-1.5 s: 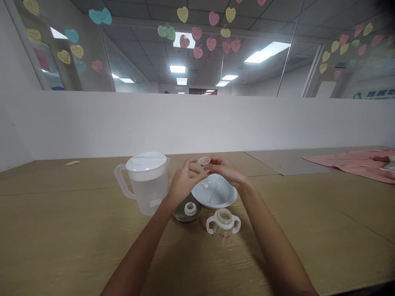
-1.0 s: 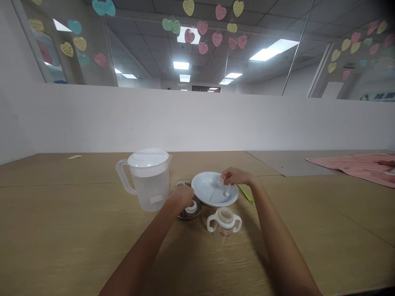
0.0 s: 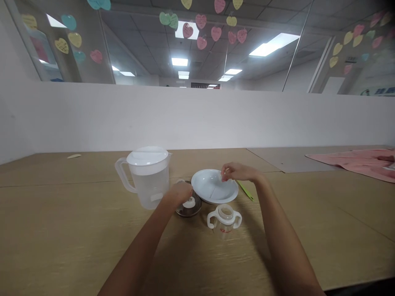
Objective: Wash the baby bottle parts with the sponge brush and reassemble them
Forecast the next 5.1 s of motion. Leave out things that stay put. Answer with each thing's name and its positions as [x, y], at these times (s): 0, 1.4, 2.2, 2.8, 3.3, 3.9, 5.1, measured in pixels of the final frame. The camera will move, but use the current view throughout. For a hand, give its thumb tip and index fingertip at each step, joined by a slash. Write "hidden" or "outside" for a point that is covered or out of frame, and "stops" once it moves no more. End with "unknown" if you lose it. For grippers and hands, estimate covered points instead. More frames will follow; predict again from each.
clear silicone nipple with weighted straw: [220, 176] [215, 180] [225, 205] [225, 205] [225, 205] [225, 205] [222, 201]
white screw collar ring: [189, 202] [189, 203] [215, 163] [214, 165] [222, 173] [240, 187] [220, 206]
clear baby bottle with white handles: [225, 221] [225, 221] [225, 221] [225, 221] [225, 221] [225, 220] [217, 217]
left hand: [187, 199]/[190, 201] [184, 199]/[190, 201] [212, 166]/[210, 165] [213, 173]/[212, 172] [218, 181]/[215, 180] [224, 228]/[221, 206] [223, 224]/[216, 203]
right hand: [225, 181]/[222, 179] [221, 186]/[219, 187] [204, 174]/[199, 158] [208, 164]/[204, 163] [211, 177]/[211, 166] [227, 181]/[228, 184] [227, 201]/[223, 204]

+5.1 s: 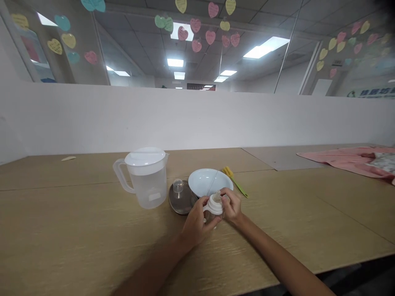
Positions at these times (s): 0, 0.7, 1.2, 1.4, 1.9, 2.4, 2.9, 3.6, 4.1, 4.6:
right hand: [222, 197]/[218, 200] [223, 206]/[218, 209] [216, 213]/[210, 211] [218, 212]/[212, 210] [226, 195]/[219, 190] [226, 200]/[219, 199] [217, 203]/[214, 186] [213, 203]/[213, 187] [211, 202]/[211, 189] [215, 204]/[211, 188]

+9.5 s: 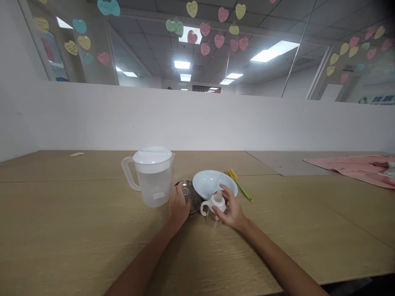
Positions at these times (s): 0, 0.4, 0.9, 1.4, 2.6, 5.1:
clear dome bottle cap: hidden [192, 192] [224, 208] [219, 197] [219, 196] [214, 207]
right hand: [214, 207]/[219, 186] [215, 207]/[222, 185] [216, 212]/[222, 194] [216, 206]/[215, 194] [216, 206]/[214, 196] [217, 205]/[212, 203]

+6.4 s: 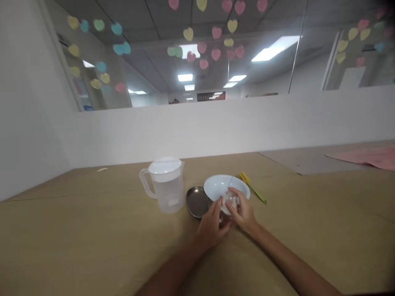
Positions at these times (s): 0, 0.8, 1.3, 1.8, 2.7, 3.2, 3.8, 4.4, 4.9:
clear dome bottle cap: [230, 200] [228, 199] [228, 201] [229, 201] [240, 191] hidden hidden hidden hidden
right hand: [227, 203]/[228, 191] [233, 205]/[230, 190] [226, 207]/[228, 190] [226, 209]/[228, 192] [241, 194]/[239, 184] [234, 193]/[226, 195] [226, 210]/[228, 199] [233, 205]/[233, 184] [238, 198]/[238, 183]

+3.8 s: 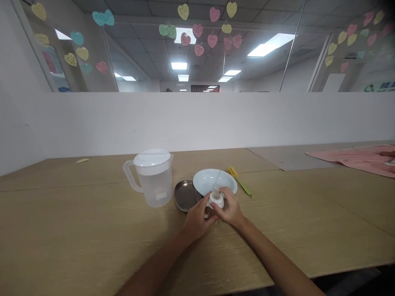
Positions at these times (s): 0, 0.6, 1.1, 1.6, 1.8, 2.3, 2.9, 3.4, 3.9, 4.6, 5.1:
clear silicone nipple with weighted straw: [216, 193] [218, 196] [218, 194] [217, 201] [219, 196] [229, 181] [247, 173] [241, 173] [232, 176] [230, 179] [232, 180]
white screw collar ring: [216, 199] [217, 200] [218, 200] [217, 202] [218, 199] [227, 185] [243, 175] [236, 174] [231, 178] [229, 182] [229, 183]
right hand: [213, 205]/[215, 194] [221, 200]/[222, 180] [226, 194]/[227, 178] [220, 201]/[213, 200] [222, 194]/[215, 193] [232, 174]/[222, 181] [248, 172]/[240, 173] [242, 174]/[240, 173] [234, 179]/[236, 174] [225, 184]/[228, 176] [225, 183]/[230, 179]

